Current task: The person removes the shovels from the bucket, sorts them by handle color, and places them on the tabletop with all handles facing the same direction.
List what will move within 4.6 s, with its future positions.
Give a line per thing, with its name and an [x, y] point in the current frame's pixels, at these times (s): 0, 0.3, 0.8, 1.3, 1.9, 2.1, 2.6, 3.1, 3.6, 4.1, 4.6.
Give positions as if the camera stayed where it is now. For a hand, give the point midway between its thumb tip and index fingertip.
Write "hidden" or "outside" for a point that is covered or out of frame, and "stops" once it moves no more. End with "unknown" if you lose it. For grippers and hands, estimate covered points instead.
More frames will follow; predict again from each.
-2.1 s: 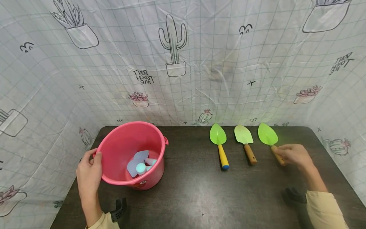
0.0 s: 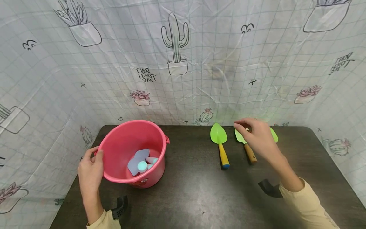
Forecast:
right hand: [240, 124] [221, 131] [172, 139] [144, 144] [137, 150] [140, 153] [144, 163] [151, 163] [147, 161] [145, 160] [145, 158]

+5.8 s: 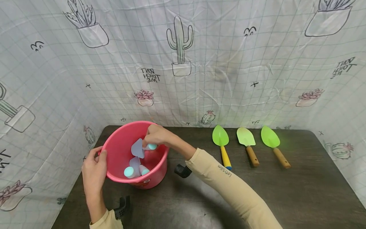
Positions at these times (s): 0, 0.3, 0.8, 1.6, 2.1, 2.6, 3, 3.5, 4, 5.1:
light blue shovel with teal-tipped handle: [144, 148] [143, 147] [141, 145] [139, 144] [139, 138] [154, 128] [160, 124] [177, 123] [199, 120] [229, 131]
right hand: [155, 145] [155, 144] [150, 142] [150, 139] [153, 136] [163, 132] [170, 128] [183, 124] [205, 122] [232, 129]

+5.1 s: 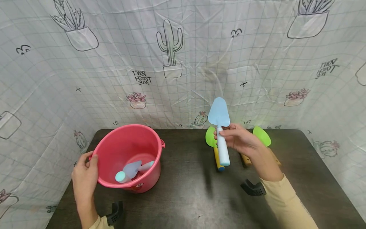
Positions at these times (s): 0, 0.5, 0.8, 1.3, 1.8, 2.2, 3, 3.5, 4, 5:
light blue shovel with teal-tipped handle: [220, 131] [224, 140] [231, 148] [238, 164] [244, 178] [244, 187] [244, 198] [242, 200] [242, 199] [247, 194]
right hand: [223, 129] [229, 140] [233, 147] [241, 161] [247, 176] [247, 184] [246, 192] [245, 192] [248, 187] [248, 182]

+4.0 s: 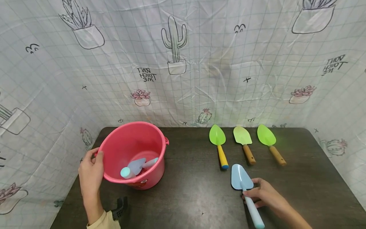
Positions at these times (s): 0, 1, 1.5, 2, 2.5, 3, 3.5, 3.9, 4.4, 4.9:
light blue shovel with teal-tipped handle: [246, 194] [250, 191] [250, 189] [249, 185] stops
right hand: [252, 186] [252, 180] [252, 174] [245, 159] [230, 150] [215, 142] [187, 141] [173, 144] [165, 146] [157, 145]

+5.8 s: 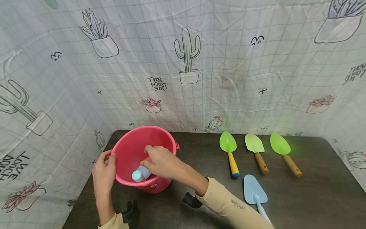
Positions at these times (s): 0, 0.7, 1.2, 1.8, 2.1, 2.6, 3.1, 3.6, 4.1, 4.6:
light blue shovel with teal-tipped handle: [149, 170] [149, 170] [149, 170] [150, 170] [150, 169] [149, 170] [146, 168] [145, 164] [145, 161] [145, 158]
right hand: [150, 160] [156, 165] [160, 169] [160, 170] [161, 169] [158, 169] [155, 164] [155, 159] [155, 158] [158, 155]

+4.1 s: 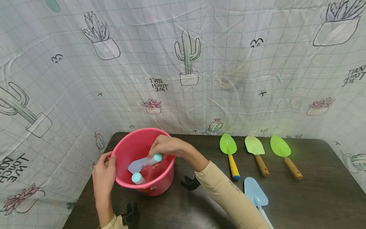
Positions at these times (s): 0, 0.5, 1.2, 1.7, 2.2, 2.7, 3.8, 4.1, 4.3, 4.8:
light blue shovel with teal-tipped handle: [146, 162] [145, 159] [144, 156] [146, 150] [154, 138] [163, 134] [177, 135] [181, 134] [185, 134] [198, 135]
right hand: [155, 159] [158, 157] [160, 151] [164, 147] [170, 143] [175, 142] [182, 140] [186, 138] [190, 138] [201, 136]

